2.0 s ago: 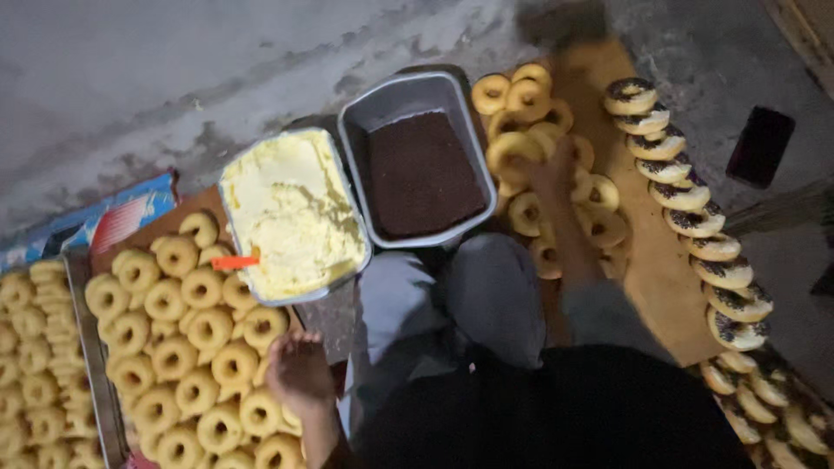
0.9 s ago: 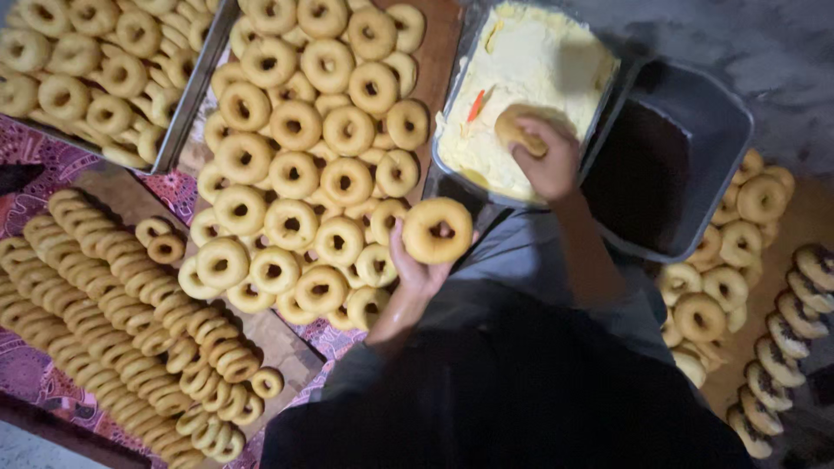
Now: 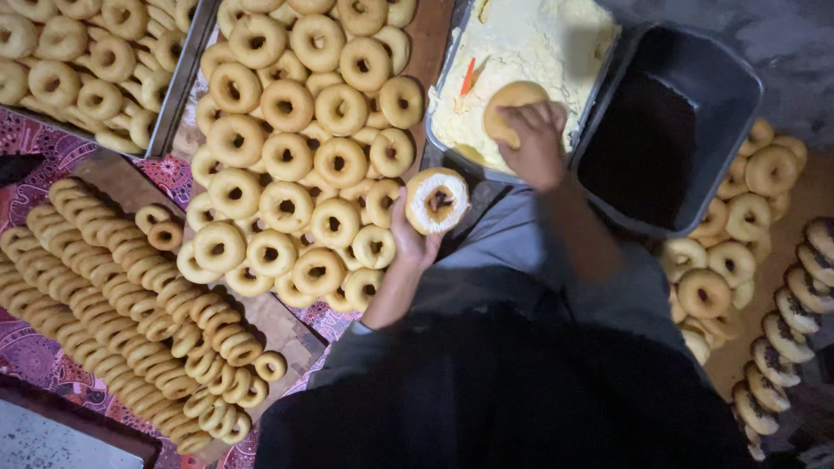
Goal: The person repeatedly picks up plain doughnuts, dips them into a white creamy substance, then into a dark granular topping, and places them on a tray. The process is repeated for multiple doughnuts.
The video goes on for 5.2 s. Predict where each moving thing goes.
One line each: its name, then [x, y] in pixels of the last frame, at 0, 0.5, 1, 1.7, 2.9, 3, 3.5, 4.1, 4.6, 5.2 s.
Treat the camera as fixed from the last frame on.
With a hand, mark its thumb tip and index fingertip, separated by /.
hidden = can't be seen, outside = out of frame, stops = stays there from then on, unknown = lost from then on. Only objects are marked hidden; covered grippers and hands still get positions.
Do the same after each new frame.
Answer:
ring doughnut: [516, 112] [500, 188] [552, 178] [586, 214] [601, 193] [618, 197] [677, 144] [639, 202] [811, 245] outside
ring doughnut: [437, 201] [444, 206] [472, 227] [486, 229] [495, 238] [495, 234] [516, 235] [493, 241] [451, 219] [468, 237]
left hand: [400, 188]/[435, 174] [411, 195]/[448, 181] [442, 213]/[472, 200] [448, 222]/[480, 211] [461, 217]/[500, 211] [459, 216]/[498, 211] [487, 209]/[524, 212] [469, 215]/[505, 222] [432, 193]/[462, 207] [464, 201]/[485, 213]
right hand: [488, 155]/[487, 124] [497, 214]/[500, 187] [525, 207]/[543, 178] [654, 210]/[595, 197] [603, 202]/[614, 184] [651, 194]/[644, 178] [678, 145]/[690, 125] [675, 212]/[660, 197] [808, 263]/[830, 256] [724, 239]/[729, 222]

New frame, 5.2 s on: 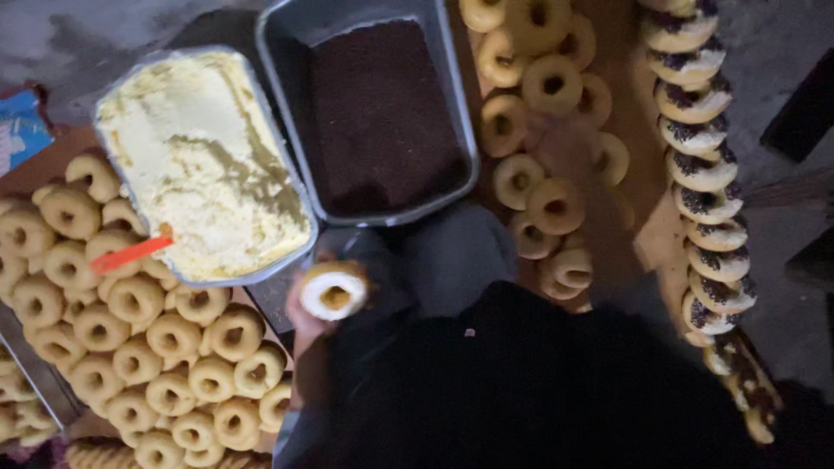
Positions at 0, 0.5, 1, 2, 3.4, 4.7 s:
ring doughnut: [332, 293] [388, 129] [394, 131] hidden hidden hidden
ring doughnut: [568, 271] hidden hidden hidden [582, 267] [220, 194]
ring doughnut: hidden hidden hidden hidden [601, 227] [298, 270]
left hand: [301, 271]/[335, 257] [351, 207]/[388, 200] [364, 201]/[398, 198] [306, 240]/[344, 229] [310, 223]/[337, 225] [268, 283]/[277, 256]
right hand: [540, 123]/[538, 96] [419, 114]/[412, 102] [426, 105]/[423, 92] unknown

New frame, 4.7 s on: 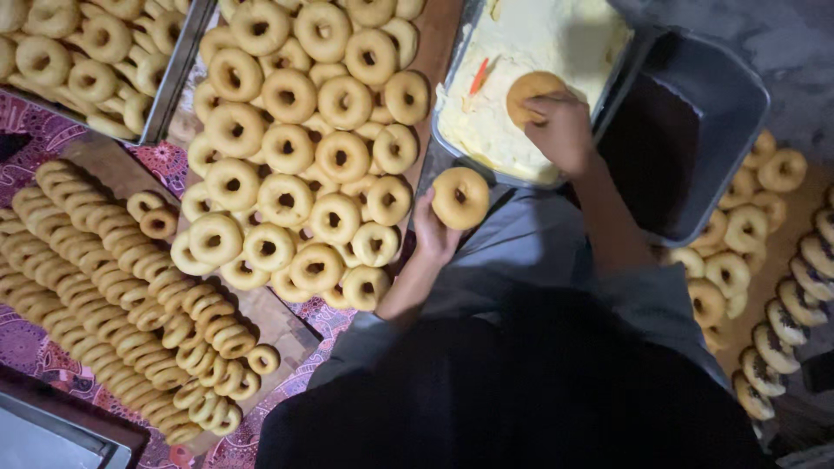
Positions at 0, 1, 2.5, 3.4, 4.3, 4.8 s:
ring doughnut: [536, 100] [507, 200] [558, 244] [648, 238] [674, 156] [683, 206]
ring doughnut: [460, 198] [471, 205] [506, 225] [507, 245] [520, 248] [508, 247]
left hand: [428, 186]/[451, 174] [458, 185]/[483, 178] [491, 221]/[513, 204] [477, 222]/[510, 219] [496, 219]/[528, 225] [487, 220]/[518, 223]
right hand: [525, 125]/[521, 103] [515, 227]/[511, 206] [540, 259]/[562, 216] [574, 255]/[591, 227] [644, 161]/[652, 140] [686, 222]/[690, 195]

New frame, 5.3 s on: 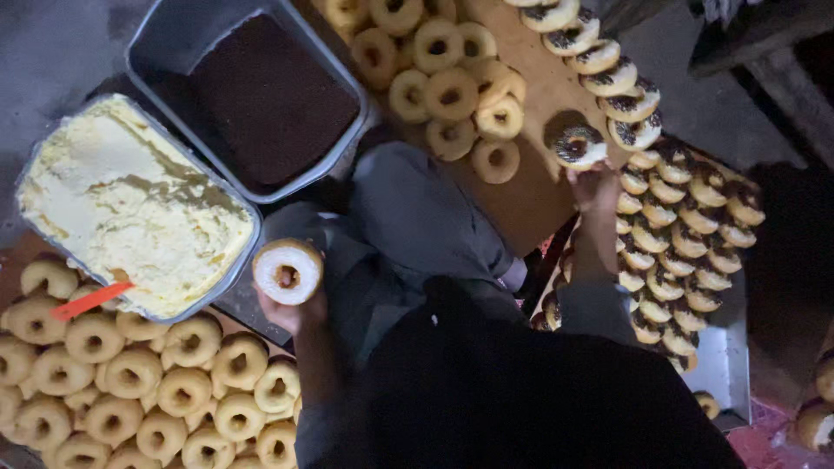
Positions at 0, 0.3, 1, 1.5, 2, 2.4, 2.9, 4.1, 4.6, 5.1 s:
ring doughnut: [580, 146] [601, 166] [588, 161] [588, 161] [588, 161] [588, 161] [588, 161] [601, 167] stops
ring doughnut: [287, 272] [284, 273] [375, 247] [296, 115] [387, 132] [576, 131] [589, 136] stops
left hand: [250, 284]/[272, 255] [248, 285]/[267, 257] [335, 236]/[357, 219] [338, 242]/[363, 220] [328, 245]/[349, 222] [302, 259]/[323, 233] [302, 260]/[321, 236] stops
right hand: [607, 153]/[590, 139] [645, 162]/[621, 155] [390, 210]/[375, 215] [291, 115]/[283, 96] [412, 102]/[402, 101] [588, 129]/[590, 115] [583, 132]/[636, 106] [580, 147]/[650, 152] [558, 154]/[639, 136] [558, 152]/[631, 115]

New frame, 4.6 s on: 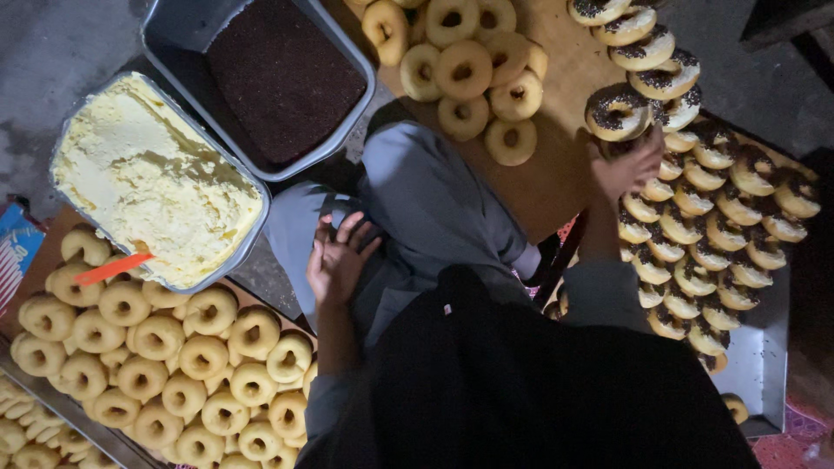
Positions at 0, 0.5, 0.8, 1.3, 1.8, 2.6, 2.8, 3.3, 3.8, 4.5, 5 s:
ring doughnut: [507, 57] [507, 57] [507, 57] [502, 42] [413, 96] [159, 194] [176, 190] [180, 209] [209, 290] [174, 235] [188, 254]
ring doughnut: [536, 60] [536, 60] [536, 60] [529, 32] [393, 124] [284, 275] [276, 275] [264, 269] [276, 285] [280, 265] [287, 259]
left hand: [314, 241]/[329, 217] [311, 243]/[332, 220] [312, 241]/[332, 219] [318, 242]/[336, 221] [319, 234]/[341, 197] [272, 288]/[270, 263] [254, 292]/[259, 263] [246, 293]/[248, 262] [257, 289]/[255, 267] [278, 285]/[273, 267] [274, 280]/[276, 253]
right hand: [586, 133]/[678, 114] [586, 131]/[671, 90] [550, 89]/[585, 72] [507, 10]/[542, 17] [408, 115]/[427, 83] [216, 208]/[184, 208] [221, 196]/[195, 198] [246, 229]/[216, 233] [254, 262]/[226, 270] [238, 248]/[204, 253] [266, 263]/[229, 255]

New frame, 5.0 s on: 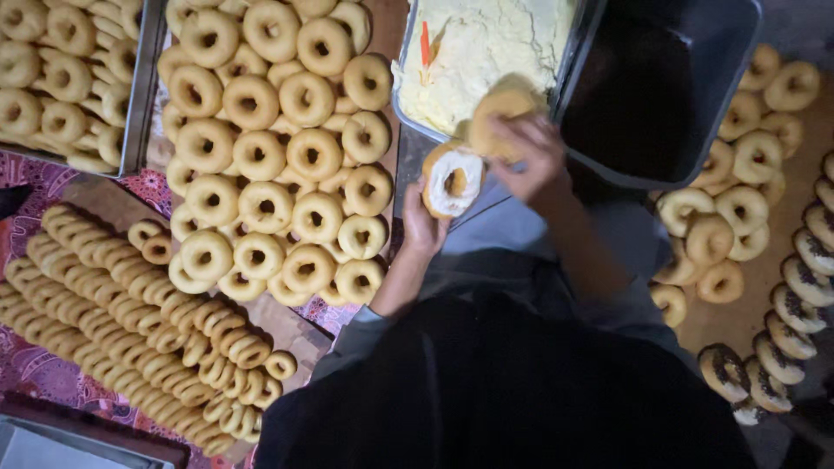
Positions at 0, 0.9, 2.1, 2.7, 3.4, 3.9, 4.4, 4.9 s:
ring doughnut: [503, 125] [565, 171] [681, 260] [745, 346] [745, 346] [745, 346] [745, 346] hidden
ring doughnut: [453, 180] [490, 193] [512, 177] [556, 247] [617, 135] [740, 326] [713, 317] [711, 314]
left hand: [421, 177]/[446, 164] [462, 184]/[489, 172] [491, 153]/[520, 149] [549, 210]/[567, 211] [473, 165]/[487, 160] [537, 186]/[551, 186] [533, 189]/[542, 192] [515, 182]/[523, 185]
right hand: [480, 180]/[484, 147] [527, 206]/[544, 176] [687, 281]/[686, 261] [633, 284]/[639, 273] [636, 136]/[636, 125] [749, 340]/[773, 346] [671, 341]/[744, 344] [679, 320]/[758, 318]

